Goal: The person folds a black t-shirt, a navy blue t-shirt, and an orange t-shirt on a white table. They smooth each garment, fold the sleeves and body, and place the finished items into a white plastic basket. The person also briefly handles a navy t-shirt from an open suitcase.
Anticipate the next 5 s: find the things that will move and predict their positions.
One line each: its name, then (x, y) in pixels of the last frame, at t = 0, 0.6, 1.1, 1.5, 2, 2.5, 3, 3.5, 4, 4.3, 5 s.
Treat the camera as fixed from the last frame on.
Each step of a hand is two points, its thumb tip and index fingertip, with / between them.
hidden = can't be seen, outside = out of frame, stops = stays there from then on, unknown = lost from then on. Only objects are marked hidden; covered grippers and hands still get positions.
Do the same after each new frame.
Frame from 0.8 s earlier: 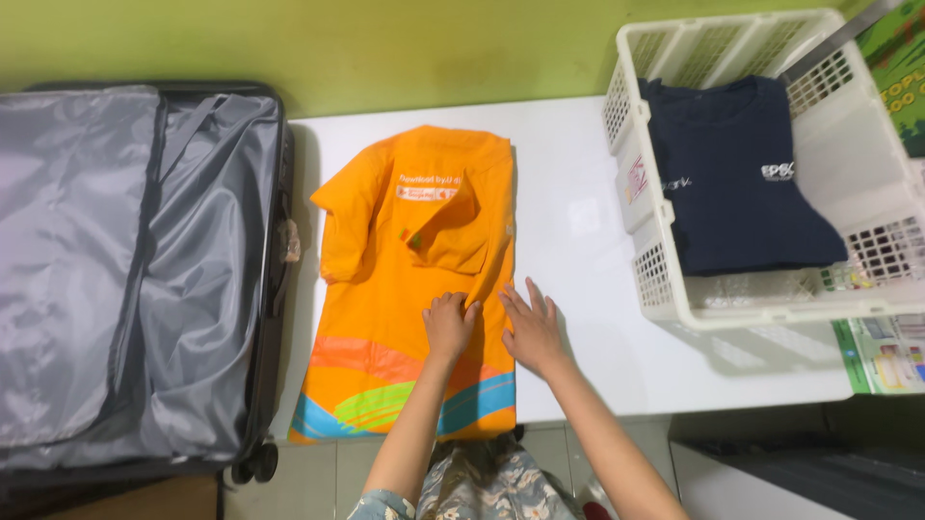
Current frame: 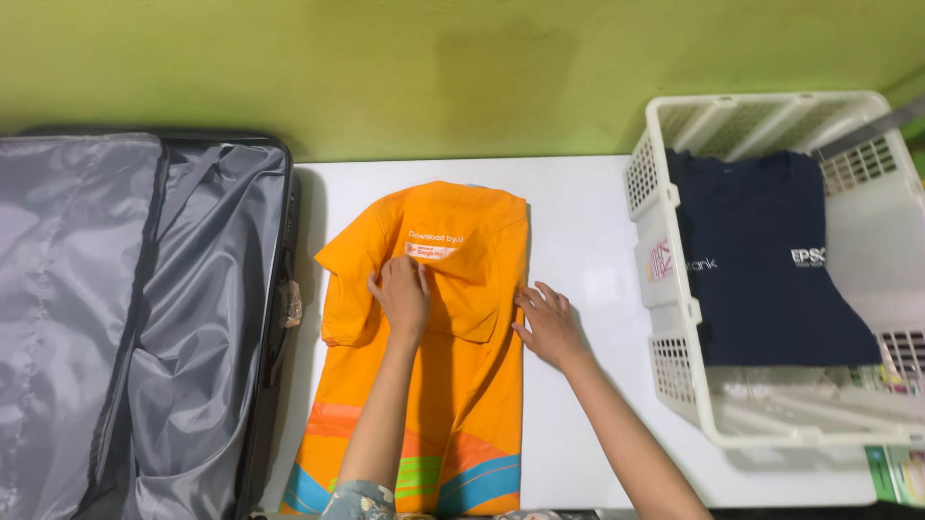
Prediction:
orange t-shirt: (425, 347) (427, 322) (417, 325) (422, 328) (427, 330) (422, 333) (415, 334) (408, 333) (406, 332) (427, 315) (451, 308)
left hand: (421, 265)/(412, 265) (409, 228)/(397, 234) (466, 321)/(475, 306) (494, 339)/(497, 322) (430, 319)/(419, 323) (425, 342)/(408, 333) (357, 325)/(317, 302) (317, 283)/(306, 258) (386, 302)/(391, 276) (394, 274)/(379, 242) (408, 224)/(399, 195)
right hand: (517, 326)/(520, 303) (504, 255)/(504, 220) (500, 215)/(498, 207) (500, 232)/(499, 213) (479, 263)/(483, 225) (478, 266)/(475, 229) (423, 334)/(429, 280) (402, 293)/(421, 278) (407, 238)/(410, 230) (446, 225)/(446, 221) (472, 236)/(476, 209)

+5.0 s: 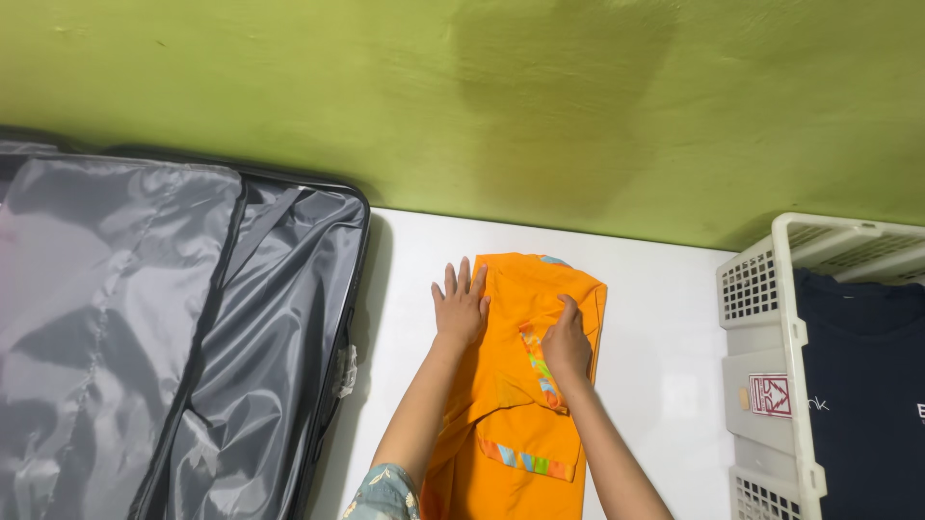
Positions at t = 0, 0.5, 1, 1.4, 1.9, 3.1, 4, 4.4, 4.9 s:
orange t-shirt: (523, 404) (515, 415) (505, 446) (501, 448) (506, 452) outside (535, 453) (533, 463) (530, 461)
left hand: (487, 299)/(482, 267) (465, 371)/(459, 341) (431, 471)/(405, 473) outside/(383, 508) outside outside outside outside outside
right hand: (556, 326)/(565, 297) (478, 378)/(479, 352) (458, 416)/(455, 393) (454, 447)/(443, 433) (478, 448)/(469, 451) outside outside outside outside

